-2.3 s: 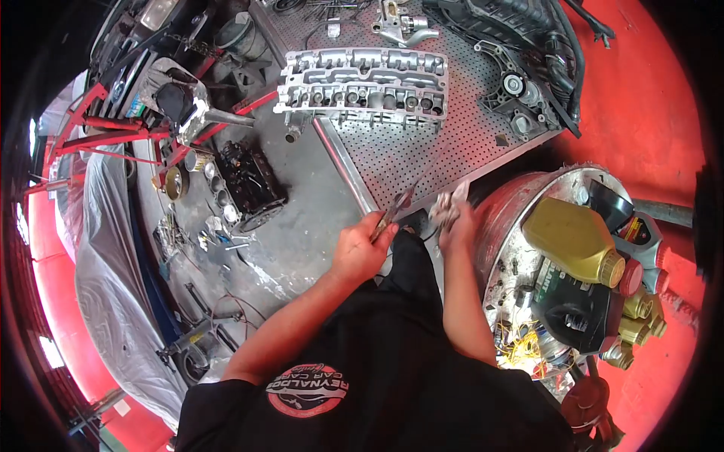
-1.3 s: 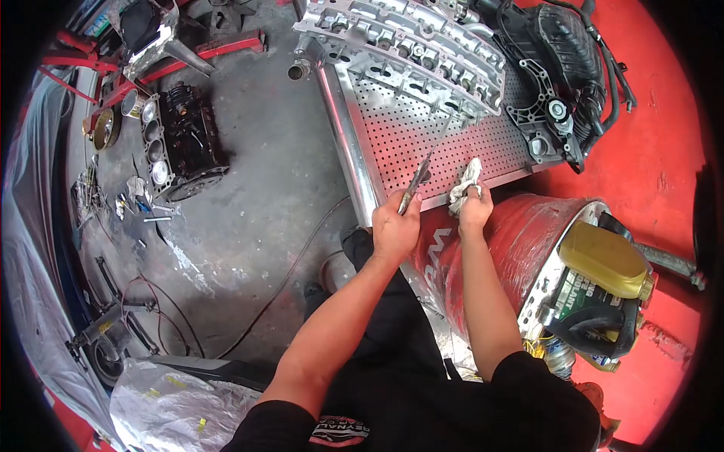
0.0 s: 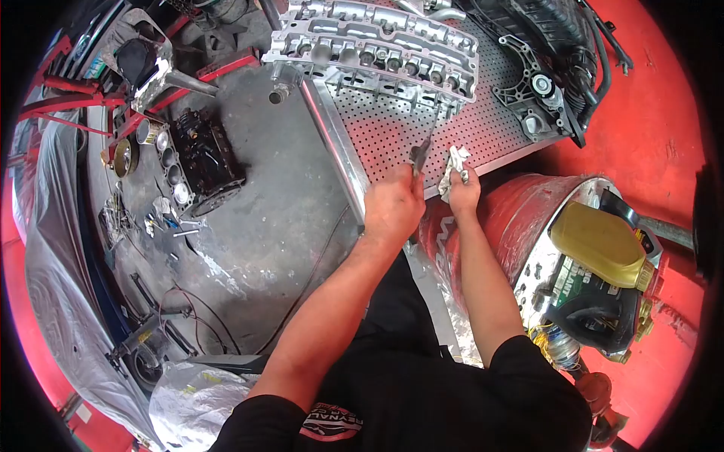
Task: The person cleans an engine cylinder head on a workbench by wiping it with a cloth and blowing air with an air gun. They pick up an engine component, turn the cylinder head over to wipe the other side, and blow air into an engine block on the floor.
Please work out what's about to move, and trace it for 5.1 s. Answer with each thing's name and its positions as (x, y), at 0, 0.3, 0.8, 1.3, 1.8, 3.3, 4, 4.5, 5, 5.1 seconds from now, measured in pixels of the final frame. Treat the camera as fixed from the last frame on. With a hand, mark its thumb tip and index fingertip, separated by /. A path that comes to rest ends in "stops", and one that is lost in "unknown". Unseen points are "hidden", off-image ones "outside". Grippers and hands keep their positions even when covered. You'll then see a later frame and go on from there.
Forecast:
long-nozzle air gun: (420, 156) (438, 176) (450, 166) (417, 169) (388, 191) (226, 202) (248, 144) (240, 153) (229, 152) (233, 149)
white cloth rag: (455, 169) (457, 164) (463, 162) (455, 151) (448, 113) (404, 108) (321, 203) (330, 209) (341, 214) (337, 210)
left hand: (421, 176)/(409, 178) (434, 208)/(425, 200) (455, 191)/(444, 188) (417, 196)/(408, 191) (388, 212)/(381, 199) (217, 217)/(224, 216) (243, 162)/(245, 168) (238, 167)/(238, 169) (229, 172)/(229, 176) (232, 168)/(232, 172)
right hand: (452, 172)/(457, 166) (452, 172)/(457, 165) (453, 169)/(457, 162) (452, 150)/(459, 153) (436, 120)/(442, 118) (417, 98)/(417, 100) (331, 179)/(324, 181) (335, 196)/(327, 205) (344, 201)/(335, 206) (341, 191)/(332, 196)

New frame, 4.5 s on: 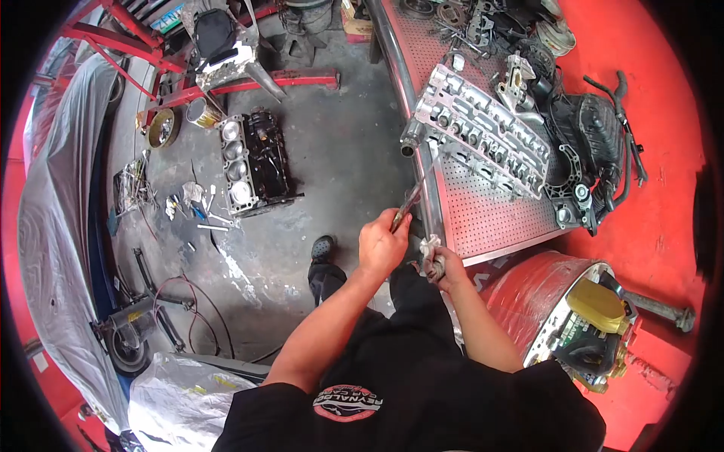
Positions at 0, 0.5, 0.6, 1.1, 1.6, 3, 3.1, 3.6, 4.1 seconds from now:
long-nozzle air gun: (409, 202) (407, 200) (408, 198) (407, 192) (398, 167) (314, 163) (326, 155) (267, 162) (244, 165)
white cloth rag: (430, 257) (432, 262) (431, 258) (434, 260) (433, 249) (389, 199) (375, 228) (405, 110) (422, 80)
left hand: (407, 214)/(399, 213) (406, 218)/(398, 219) (406, 214)/(397, 215) (402, 210)/(391, 209) (392, 185)/(380, 192) (306, 177)/(305, 186) (317, 169)/(314, 181) (262, 175)/(267, 181) (237, 174)/(243, 179)
right hand: (437, 248)/(429, 253) (437, 252)/(429, 254) (438, 244)/(430, 246) (438, 248)/(429, 251) (441, 237)/(432, 240) (391, 205)/(389, 206) (375, 224)/(377, 224) (396, 134)/(403, 122) (419, 91)/(426, 87)

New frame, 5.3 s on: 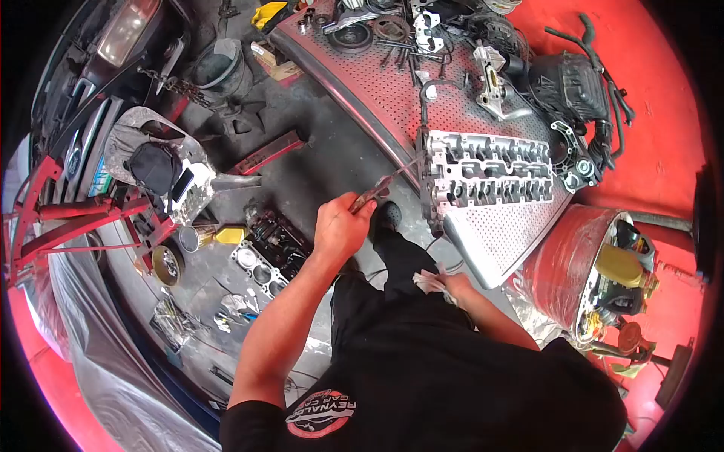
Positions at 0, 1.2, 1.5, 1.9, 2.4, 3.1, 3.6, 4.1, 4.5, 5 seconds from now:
long-nozzle air gun: (376, 190) (298, 126) (269, 114) (357, 67) (424, 61) (468, 60) (497, 86) (427, 48) (405, 65) (422, 68)
white cloth rag: (430, 281) (409, 140) (430, 195) (354, 178) (420, 146) (475, 145) (472, 168) (513, 145) (511, 150) (566, 127)
left hand: (371, 203)/(360, 211) (287, 139)/(284, 140) (255, 124)/(256, 124) (349, 69)/(339, 73) (414, 59)/(403, 58) (465, 59)/(453, 58) (496, 87)/(483, 85) (417, 46)/(413, 47) (401, 64)/(395, 67) (409, 65)/(408, 63)
right hand: (437, 273)/(442, 280) (417, 166)/(414, 150) (411, 218)/(415, 216) (357, 196)/(357, 195) (426, 152)/(431, 156) (485, 152)/(487, 146) (482, 176)/(483, 172) (530, 144)/(527, 144) (517, 157)/(514, 152) (571, 130)/(574, 132)

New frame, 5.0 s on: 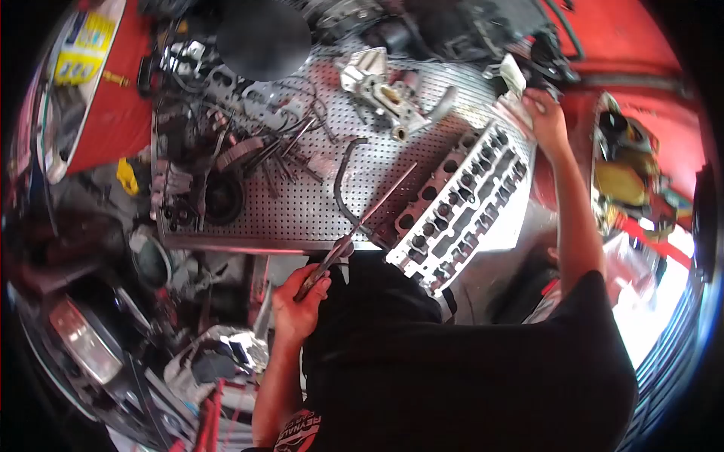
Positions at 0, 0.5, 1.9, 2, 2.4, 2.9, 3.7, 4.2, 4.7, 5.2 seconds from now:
long-nozzle air gun: (335, 255) (345, 242) hidden hidden (547, 258) (488, 327) (485, 289) (502, 325) (504, 312) (500, 302)
white cloth rag: (515, 99) (440, 347) (520, 294) (519, 296) (538, 278) (550, 259) (544, 269) (552, 264) (561, 252) (552, 253)
left hand: (327, 282)/(320, 267) (354, 309)/(360, 294) (562, 261)/(555, 259) (564, 255)/(557, 254) (578, 291)/(572, 291) (525, 339)/(518, 343) (520, 305)/(511, 310) (534, 345)/(528, 348) (529, 331)/(523, 333) (541, 280)/(531, 279)
right hand: (523, 105)/(526, 100) (431, 339)/(430, 339) (518, 288)/(514, 287) (517, 292)/(512, 293) (535, 272)/(531, 274) (545, 249)/(540, 252) (539, 260)/(535, 260) (546, 253)/(542, 255) (549, 233)/(549, 236) (543, 245)/(542, 246)

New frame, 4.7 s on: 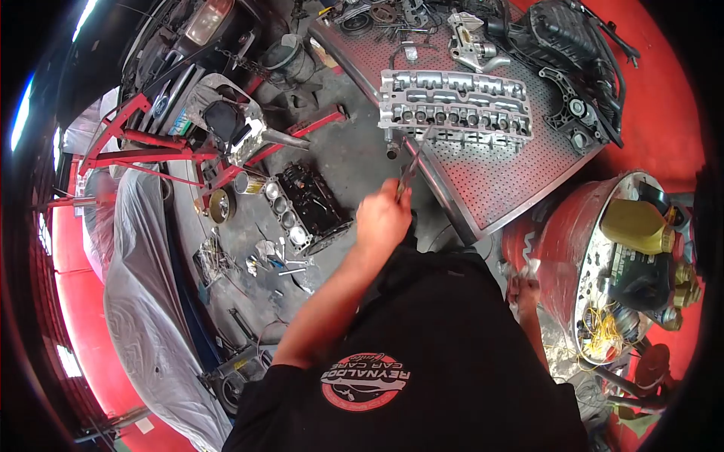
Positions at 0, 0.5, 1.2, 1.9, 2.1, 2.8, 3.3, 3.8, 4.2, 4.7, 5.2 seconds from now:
aluminium cylinder head: (455, 108) (455, 108) (455, 108) (455, 108) (455, 108) (454, 113) (453, 109) (449, 117) (452, 149) (453, 106) (445, 116)
long-nozzle air gun: (406, 176) (406, 166) (406, 153) (466, 234) (521, 203) (485, 209) stops
white cloth rag: (519, 285) (504, 310) (521, 302) (566, 189) (560, 197) (506, 149) stops
left hand: (405, 191)/(397, 187) (467, 160)/(459, 160) (427, 162)/(416, 162) (437, 215)/(441, 212) (505, 187)/(503, 190) (403, 150)/(396, 144) (395, 139)/(393, 138) (384, 146)/(381, 145) (358, 104)/(366, 116) (386, 82)/(400, 90) (376, 93)/(385, 104)
right hand: (522, 273)/(520, 283) (505, 304)/(502, 309) (525, 291)/(520, 292) (581, 188)/(589, 190) (570, 201)/(578, 202) (512, 153)/(529, 136) (523, 149)/(531, 143) (511, 160)/(527, 158) (517, 168)/(529, 170) (519, 129)/(523, 144) (498, 133)/(505, 137)

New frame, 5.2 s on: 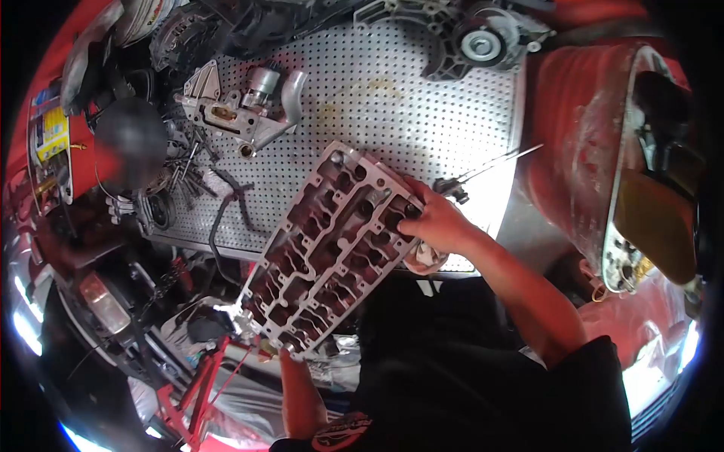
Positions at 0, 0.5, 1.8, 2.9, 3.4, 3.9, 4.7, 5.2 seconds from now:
aluminium cylinder head: (326, 251) (301, 271) (302, 320) (330, 227) (281, 369) (331, 212) (344, 215) (342, 220)
white cloth rag: (425, 259) (425, 259) hidden (388, 266) hidden (317, 363) (297, 224) (301, 239)
left hand: (260, 310)/(275, 294) (258, 360)/(270, 344) (243, 386)/(256, 316) (421, 254)/(402, 240) (328, 451)/(266, 448) (292, 392)/(296, 383) (303, 201)/(290, 200) (313, 209)/(299, 207)
right hand: (401, 227)/(407, 183) (357, 220)/(347, 193) (266, 417)/(212, 305) (248, 386)/(197, 245) unknown

